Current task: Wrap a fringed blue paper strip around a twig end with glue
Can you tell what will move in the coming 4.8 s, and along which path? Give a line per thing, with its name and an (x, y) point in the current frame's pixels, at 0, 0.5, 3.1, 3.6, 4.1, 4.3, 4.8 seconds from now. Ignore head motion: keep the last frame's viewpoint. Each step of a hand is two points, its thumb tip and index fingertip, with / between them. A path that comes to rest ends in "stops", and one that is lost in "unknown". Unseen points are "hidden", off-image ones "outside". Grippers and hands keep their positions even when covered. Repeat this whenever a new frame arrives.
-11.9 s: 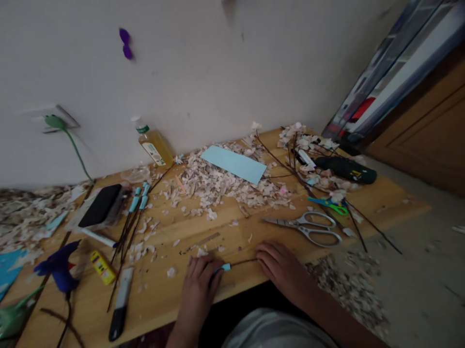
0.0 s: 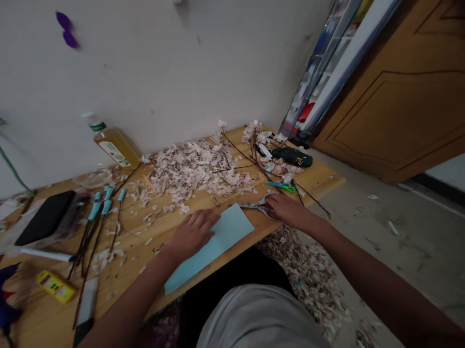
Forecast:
light blue paper sheet: (211, 246) (205, 240) (245, 256) (218, 255) (217, 252) (224, 248) (176, 247)
large silver scissors: (263, 206) (291, 249) hidden hidden (287, 261) (271, 229) (253, 213)
left hand: (214, 233)/(218, 216) (229, 230)/(230, 213) (236, 292)/(247, 285) (191, 270)/(191, 279) (188, 252)/(191, 242) (211, 251)/(206, 234) (171, 249)/(172, 246)
right hand: (272, 213)/(266, 206) (283, 258)/(276, 255) unknown

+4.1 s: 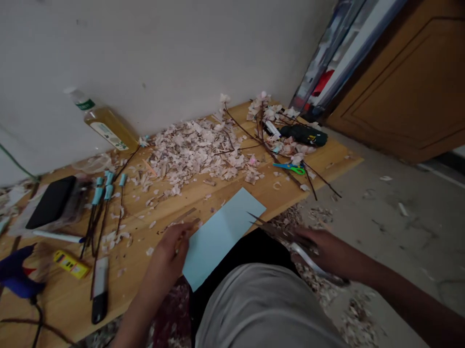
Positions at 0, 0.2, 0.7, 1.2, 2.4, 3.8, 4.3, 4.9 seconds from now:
light blue paper sheet: (220, 236) (227, 232) (179, 231) (184, 186) (176, 191) stops
large silver scissors: (292, 245) (276, 213) (258, 197) (255, 190) stops
left hand: (190, 236)/(194, 226) (214, 234)/(209, 218) (173, 233)/(175, 229) (178, 185)/(182, 188) (163, 185)/(164, 186) unknown
right hand: (291, 260)/(297, 254) (279, 221)/(288, 220) (265, 201)/(260, 193) (199, 176)/(200, 184) (184, 175)/(181, 178) (188, 172)/(189, 168) stops

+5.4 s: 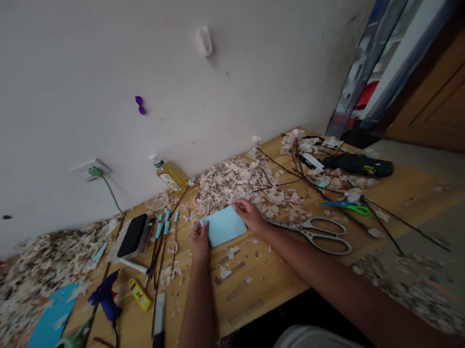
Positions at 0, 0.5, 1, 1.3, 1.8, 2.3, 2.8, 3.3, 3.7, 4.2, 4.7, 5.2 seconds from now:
light blue paper sheet: (224, 226) (223, 227) (222, 228) (221, 228) (223, 229) (222, 232) (256, 283) (257, 278) (254, 285) (256, 288) (262, 290) (261, 283)
left hand: (207, 222)/(208, 224) (204, 222)/(204, 225) (202, 222)/(201, 222) (198, 223)/(200, 223) (198, 223)/(201, 227) (195, 224)/(198, 228) (223, 282)/(216, 272) (242, 302)/(246, 277) (243, 301)/(246, 275) (253, 320)/(254, 291) (231, 282)/(222, 265) (247, 295)/(246, 272)
right hand: (233, 207)/(233, 206) (233, 208)/(232, 208) (232, 209)/(233, 211) (233, 209)/(233, 211) (233, 210)/(233, 211) (232, 211)/(232, 212) (263, 253)/(259, 254) (255, 297)/(243, 277) (265, 292)/(257, 262) (276, 300)/(261, 267) (273, 272)/(269, 267) (274, 265)/(271, 259)

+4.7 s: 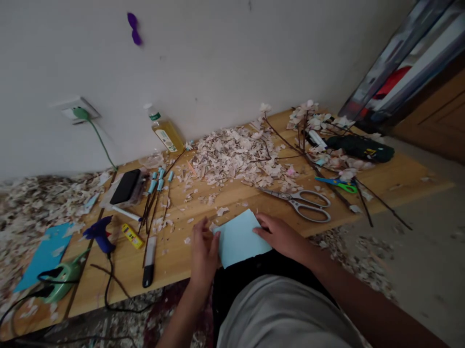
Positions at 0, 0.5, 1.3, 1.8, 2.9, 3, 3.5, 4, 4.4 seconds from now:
left hand: (215, 232)/(209, 218) (228, 243)/(230, 226) (222, 230)/(221, 228) (221, 228)/(210, 218) (236, 240)/(240, 236) (237, 240)/(241, 237) (239, 240)/(243, 238) (253, 245)/(254, 248) (259, 269)/(261, 271)
right hand: (254, 227)/(251, 224) (256, 223)/(254, 219) (261, 224)/(258, 222) (264, 217)/(267, 214) (250, 239)/(243, 233) (250, 240)/(243, 233) (252, 243)/(244, 235) (262, 229)/(259, 223) (265, 226)/(266, 222)

